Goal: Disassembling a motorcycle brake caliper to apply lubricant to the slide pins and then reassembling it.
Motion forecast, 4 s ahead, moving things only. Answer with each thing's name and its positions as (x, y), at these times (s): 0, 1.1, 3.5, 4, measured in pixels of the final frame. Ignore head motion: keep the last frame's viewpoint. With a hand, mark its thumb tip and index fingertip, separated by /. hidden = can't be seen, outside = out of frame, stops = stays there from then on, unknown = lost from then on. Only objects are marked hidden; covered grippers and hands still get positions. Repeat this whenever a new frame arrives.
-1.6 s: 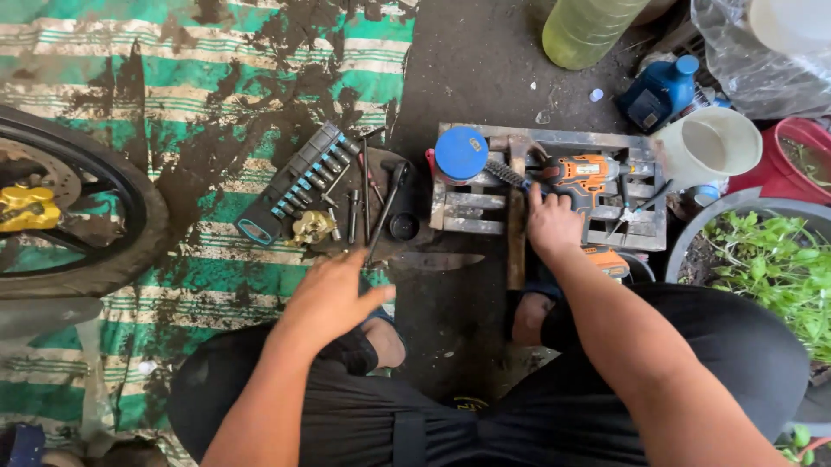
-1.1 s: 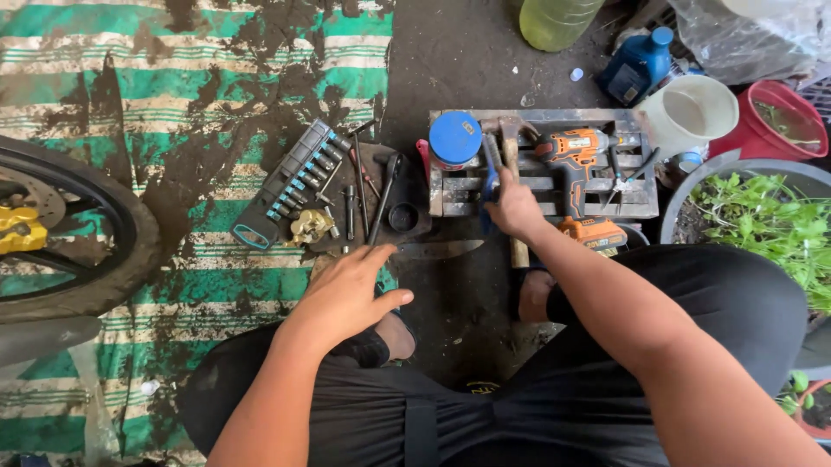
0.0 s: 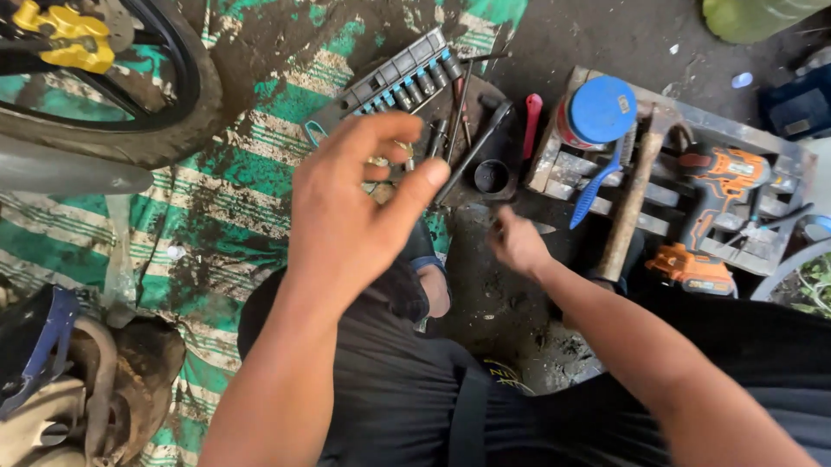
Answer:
left hand: (434, 173)/(415, 130) (437, 169)/(424, 129) outside outside
right hand: (497, 244)/(495, 218) (477, 201)/(484, 174) (577, 227)/(560, 183) (384, 344)/(350, 291)

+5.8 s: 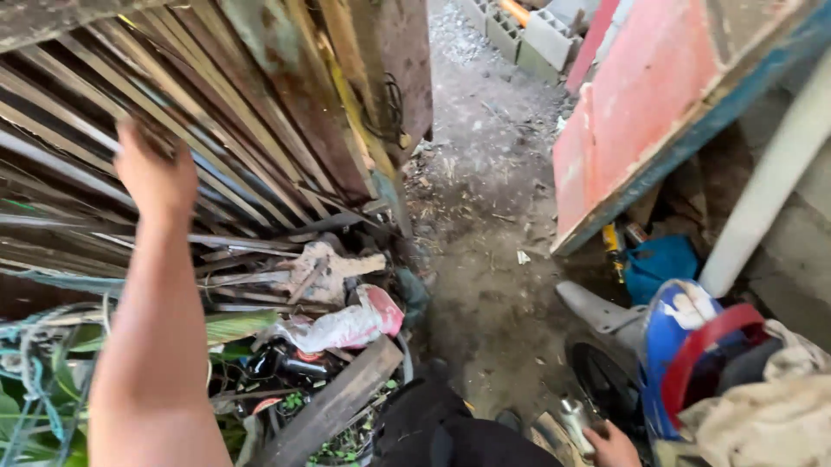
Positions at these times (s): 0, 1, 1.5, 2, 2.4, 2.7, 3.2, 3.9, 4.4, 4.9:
left hand: (178, 151)/(148, 123) outside (365, 437)/(371, 438) (472, 344)/(466, 338) (499, 320)/(491, 317) (579, 344)/(571, 340) (632, 450)/(630, 439) outside outside outside

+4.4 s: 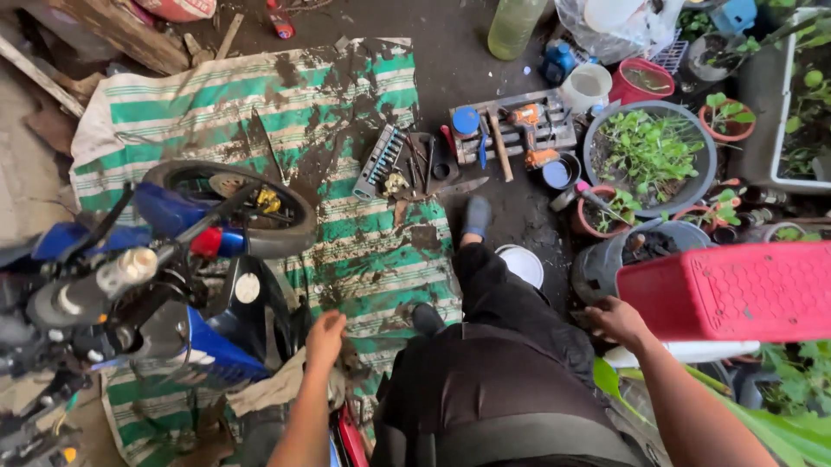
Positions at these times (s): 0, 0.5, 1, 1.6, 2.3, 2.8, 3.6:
left hand: (344, 316)/(339, 316) (351, 283)/(354, 276) (360, 247)/(356, 251) (339, 251)/(338, 255) (348, 264)/(342, 265) (351, 237)/(346, 246) (359, 195)/(357, 201)
right hand: (586, 309)/(592, 308) (572, 153)/(572, 162) (522, 93)/(512, 113) (531, 152)/(540, 156) (538, 144)/(547, 151) (556, 146)/(558, 156) (528, 85)/(524, 95)

